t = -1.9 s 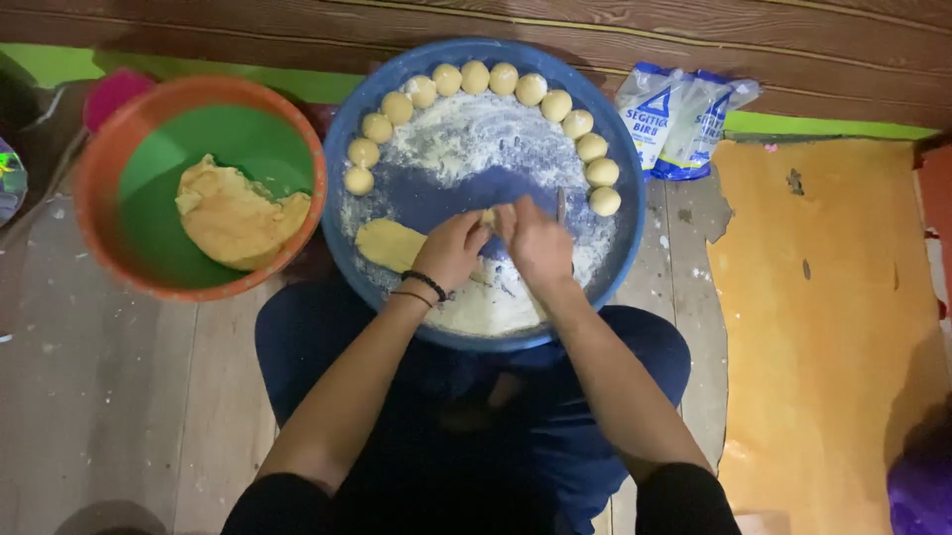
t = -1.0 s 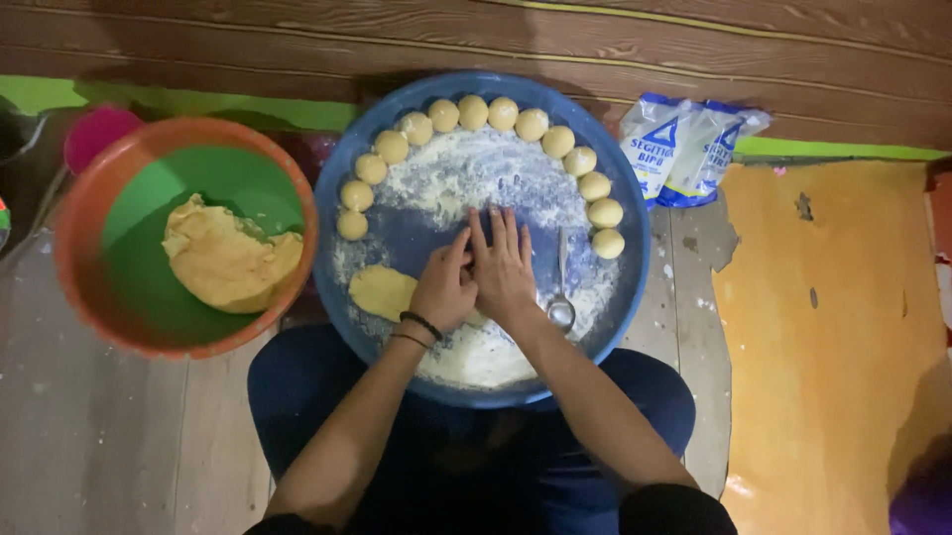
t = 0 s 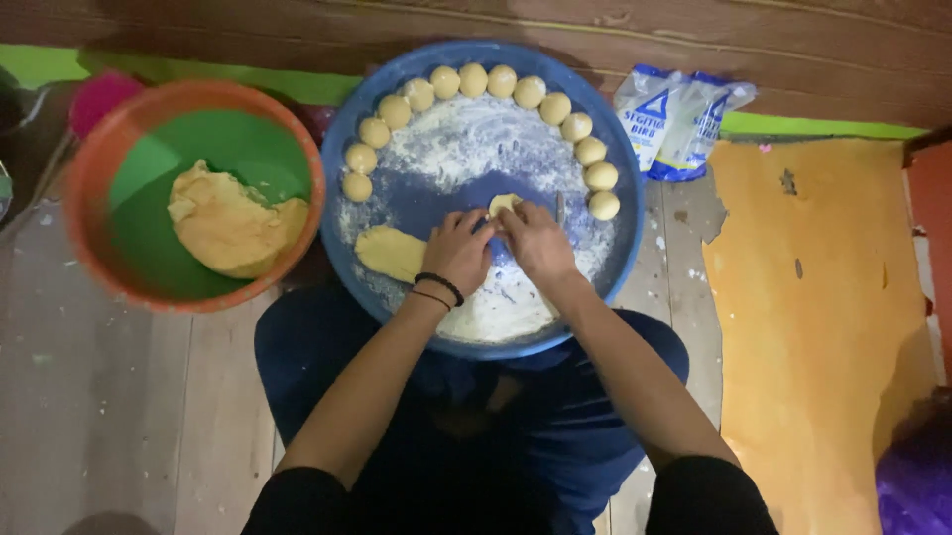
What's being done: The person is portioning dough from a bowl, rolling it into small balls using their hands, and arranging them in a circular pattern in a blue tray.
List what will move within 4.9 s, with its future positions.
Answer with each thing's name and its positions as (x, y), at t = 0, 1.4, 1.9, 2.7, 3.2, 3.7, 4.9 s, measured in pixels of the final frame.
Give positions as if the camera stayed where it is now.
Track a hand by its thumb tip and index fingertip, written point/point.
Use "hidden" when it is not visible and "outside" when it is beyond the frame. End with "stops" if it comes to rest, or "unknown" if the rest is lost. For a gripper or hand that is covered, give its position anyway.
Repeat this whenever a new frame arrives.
small piece of yellow dough: (504, 208) (497, 222) (501, 219) (502, 223) (511, 233) hidden (504, 220)
left hand: (487, 248)/(491, 239) (503, 237)/(488, 219) (502, 220)/(485, 234) (503, 240)/(501, 214) (496, 240)/(494, 243) (495, 202)/(489, 203) (514, 210)/(489, 217)
right hand: (498, 231)/(500, 212) (511, 179)/(509, 193) (519, 219)/(503, 239) (509, 178)/(495, 203) (538, 200)/(528, 215) (510, 197)/(494, 221) (531, 200)/(520, 241)

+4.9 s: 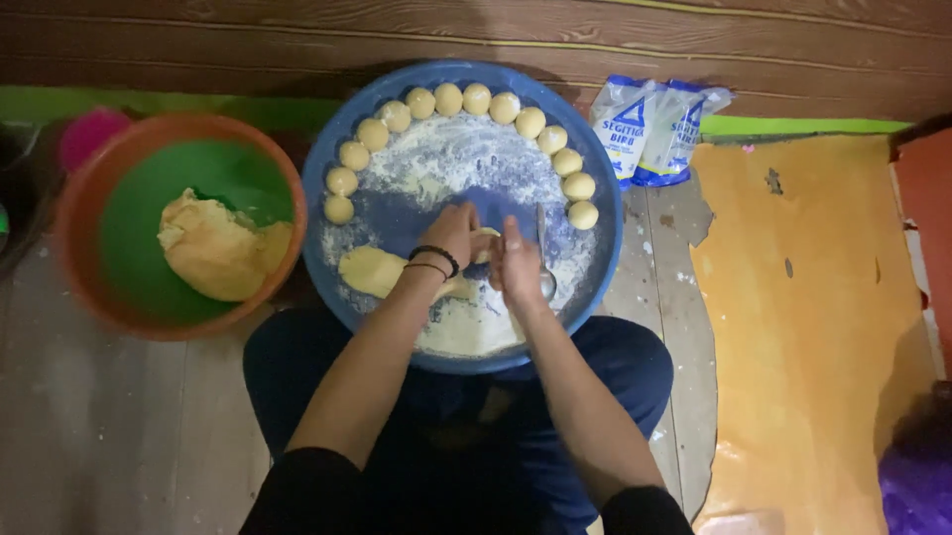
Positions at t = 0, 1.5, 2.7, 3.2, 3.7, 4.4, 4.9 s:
left hand: (496, 226)/(471, 233) (490, 245)/(476, 240) (474, 257)/(475, 224) (476, 232)/(468, 234) (496, 219)/(483, 221) (474, 226)/(483, 218) (482, 239)/(485, 222)
right hand: (511, 216)/(503, 257) (513, 205)/(515, 243) (491, 191)/(477, 216) (492, 180)/(494, 205) (521, 215)/(515, 247) (511, 190)/(493, 214) (520, 175)/(498, 200)

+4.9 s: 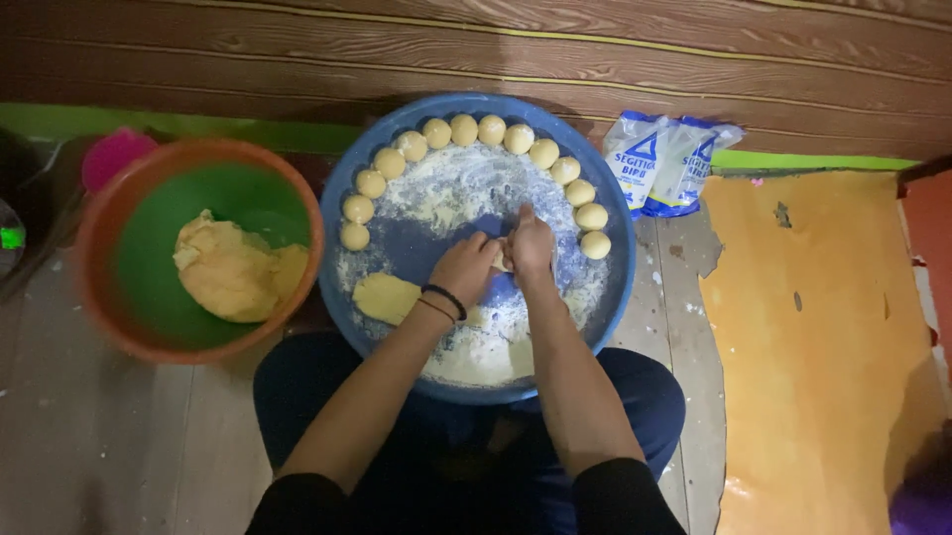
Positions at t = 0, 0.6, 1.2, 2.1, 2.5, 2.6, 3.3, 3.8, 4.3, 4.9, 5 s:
left hand: (493, 267)/(496, 249) (509, 265)/(487, 271) (489, 267)/(485, 267) (498, 260)/(486, 273) (485, 251)/(486, 254) (488, 251)/(484, 257) (489, 279)/(494, 248) (489, 273)/(492, 254) (488, 267)/(488, 257) (488, 266)/(484, 261) (490, 267)/(481, 268)
right hand: (532, 205)/(510, 229) (530, 242)/(517, 275) (522, 228)/(513, 220) (519, 249)/(501, 279) (507, 236)/(494, 269) (503, 234)/(488, 263) (511, 215)/(504, 249) (511, 216)/(502, 250) (514, 211)/(504, 248) (512, 211)/(505, 245) (524, 216)/(510, 244)

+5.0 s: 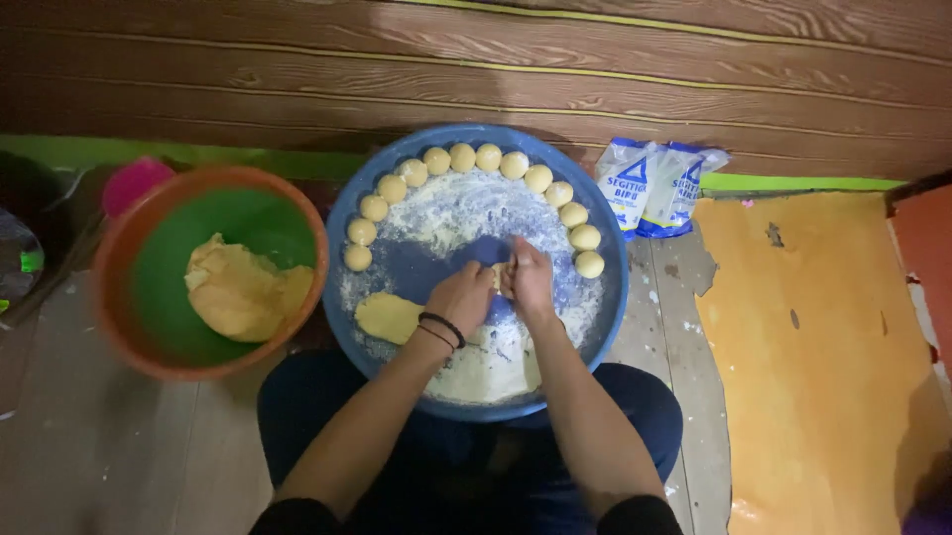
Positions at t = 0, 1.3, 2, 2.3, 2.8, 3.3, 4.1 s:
small piece of yellow dough: (498, 278) (500, 285) (496, 290) (493, 287) (487, 282) (503, 285) (464, 326)
left hand: (492, 287)/(484, 287) (492, 298)/(493, 279) (478, 277)/(471, 264) (482, 255)/(476, 268) (487, 300)/(488, 272) (491, 275)/(491, 290) (488, 325)/(481, 310)
right hand: (524, 237)/(511, 264) (516, 235)/(506, 250) (516, 264)/(510, 295) (507, 246)/(493, 275) (498, 243)/(485, 260) (509, 268)/(510, 249) (523, 355)/(520, 325)

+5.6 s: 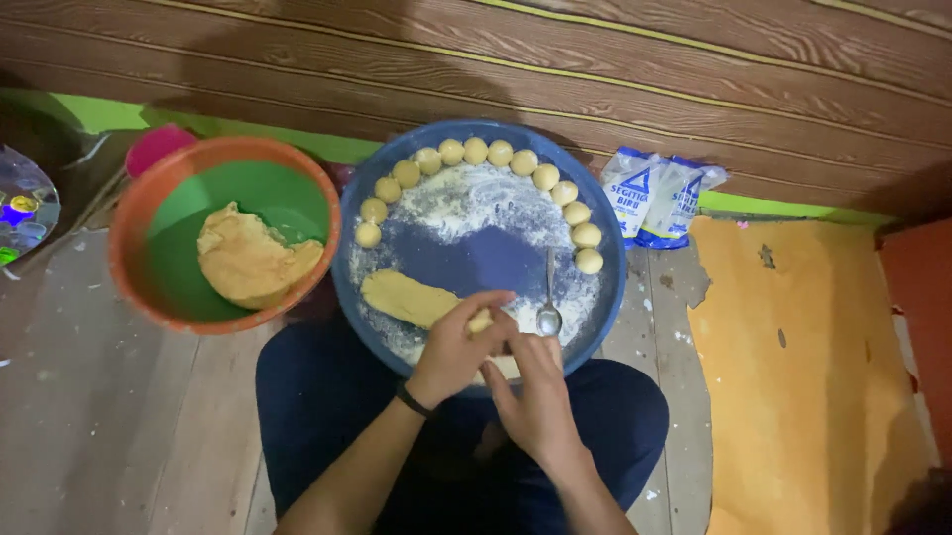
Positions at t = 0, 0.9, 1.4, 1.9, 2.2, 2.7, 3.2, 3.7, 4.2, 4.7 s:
small piece of yellow dough: (480, 320) hidden hidden (482, 357) (473, 346) (459, 330) hidden hidden hidden (500, 260)
left hand: (507, 330)/(511, 299) (459, 309)/(502, 285) (470, 320)/(515, 316) (464, 313)/(479, 318) (511, 351)/(506, 285) (441, 295)/(474, 303) (464, 271)/(496, 338) (544, 302)/(542, 282) (538, 283)/(538, 273) (484, 289)/(485, 271)
right hand: (487, 371)/(494, 334) (448, 366)/(449, 313) (489, 342)/(480, 330) (504, 352)/(490, 313) (501, 347)/(486, 339) (454, 388)/(448, 331) (479, 305)/(486, 285) (489, 259)/(490, 262) (483, 249)/(486, 233) (501, 279)/(502, 248)

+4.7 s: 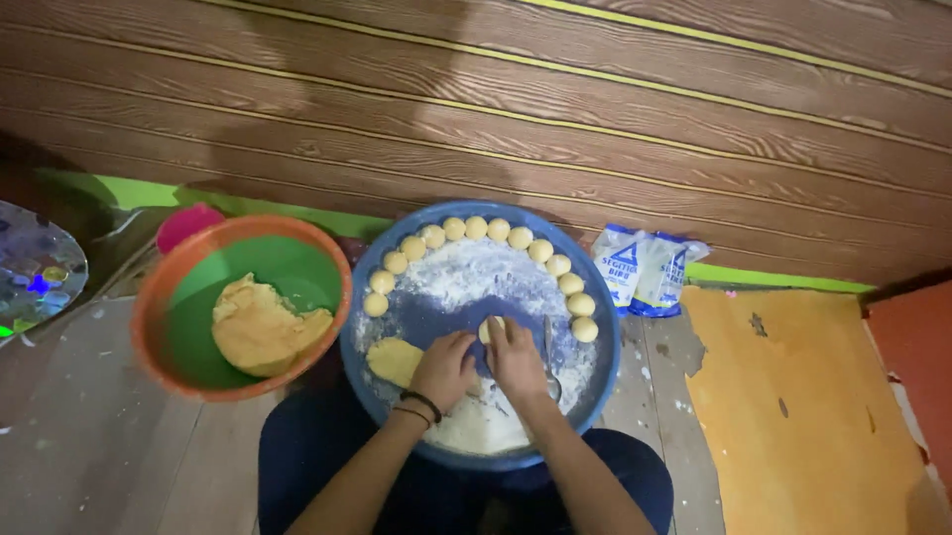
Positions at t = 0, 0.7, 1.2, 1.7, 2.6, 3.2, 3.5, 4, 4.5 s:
small piece of yellow dough: (489, 330) hidden hidden (474, 359) (486, 351) (493, 346) (467, 373) hidden hidden
left hand: (475, 358)/(476, 340) (474, 361)/(475, 343) (471, 357)/(468, 332) (467, 362)/(480, 341) (452, 361)/(454, 325) (463, 345)/(459, 331) (444, 330)/(471, 314) (463, 370)/(497, 368) (437, 344)/(481, 356)
right hand: (491, 348)/(491, 318) (478, 318)/(490, 308) (468, 310)/(490, 289) (476, 360)/(487, 351) (453, 324)/(457, 286) (486, 345)/(495, 327) (456, 379)/(465, 350) (471, 382)/(468, 387) (464, 391)/(451, 368)

